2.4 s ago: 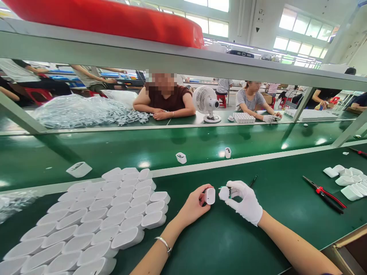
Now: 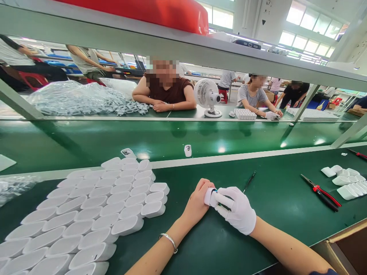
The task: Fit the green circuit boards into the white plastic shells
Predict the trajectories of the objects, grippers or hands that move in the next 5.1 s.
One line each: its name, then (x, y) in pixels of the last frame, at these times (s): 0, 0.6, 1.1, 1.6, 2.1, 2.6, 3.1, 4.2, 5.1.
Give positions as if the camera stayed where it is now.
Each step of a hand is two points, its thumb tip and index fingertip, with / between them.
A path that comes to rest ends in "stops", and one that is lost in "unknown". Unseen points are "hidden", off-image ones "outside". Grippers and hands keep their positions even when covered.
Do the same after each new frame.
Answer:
white plastic shell: (209, 196) (210, 195) (210, 197) (218, 192) (221, 190) (220, 188) (220, 191) (216, 183) (219, 186)
green circuit board with white cap: (214, 199) (215, 197) (214, 198) (219, 194) (223, 191) (222, 189) (222, 191) (218, 183) (221, 186)
black tweezers: (249, 181) (249, 181) (249, 181) (249, 181) (249, 181) (249, 181) (249, 181) (239, 177) (238, 180)
left hand: (209, 195)/(215, 191) (209, 196)/(216, 191) (211, 198)/(217, 193) (224, 207)/(219, 183) (222, 197)/(222, 187) (221, 192)/(223, 185) (222, 195)/(223, 188) (216, 185)/(216, 187) (219, 189)/(218, 189)

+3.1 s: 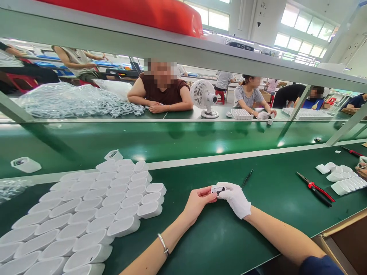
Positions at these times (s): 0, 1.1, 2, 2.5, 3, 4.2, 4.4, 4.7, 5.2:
white plastic shell: (217, 189) (213, 182) (216, 185) (217, 186) (217, 187) (218, 189) (218, 189) (218, 188) (214, 188)
green circuit board with white cap: (219, 189) (214, 182) (218, 185) (219, 186) (219, 187) (220, 189) (220, 189) (220, 188) (216, 188)
black tweezers: (247, 179) (235, 175) (235, 178) (233, 178) (234, 180) (234, 180) (235, 180) (240, 178) hidden
left hand: (218, 194)/(220, 187) (212, 184)/(213, 186) (215, 188)/(215, 188) (217, 189)/(216, 188) (217, 190)/(217, 189) (219, 191)/(217, 189) (219, 191)/(217, 189) (217, 190)/(216, 188) (215, 191)/(216, 187)
right hand: (217, 196)/(214, 190) (235, 172)/(234, 170) (228, 178)/(228, 175) (230, 175)/(231, 177) (230, 175)/(231, 177) (231, 175)/(230, 177) (231, 174)/(231, 177) (238, 172)/(236, 176) (224, 189)/(223, 174)

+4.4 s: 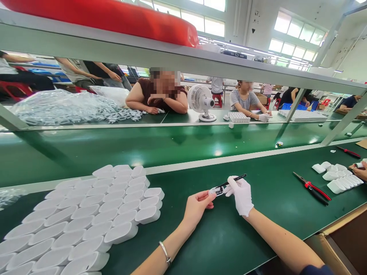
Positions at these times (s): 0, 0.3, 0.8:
right hand: (229, 176)/(228, 179) (235, 174)/(234, 178) (222, 191)/(221, 177)

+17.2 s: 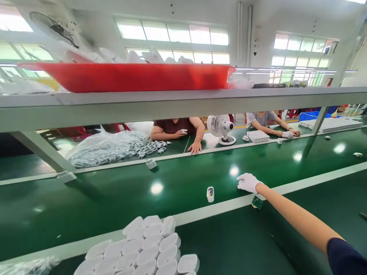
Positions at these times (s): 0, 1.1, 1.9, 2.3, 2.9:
green circuit board with white cap: (257, 202) outside stops
green circuit board with white cap: hidden (274, 228) (273, 222) (274, 224) (257, 274)
white plastic shell: hidden hidden (230, 257) (234, 258) (237, 267)
right hand: (237, 185)/(237, 182) (306, 253)/(298, 246) (280, 211)/(275, 204) (275, 233)/(269, 211) outside/(258, 262)

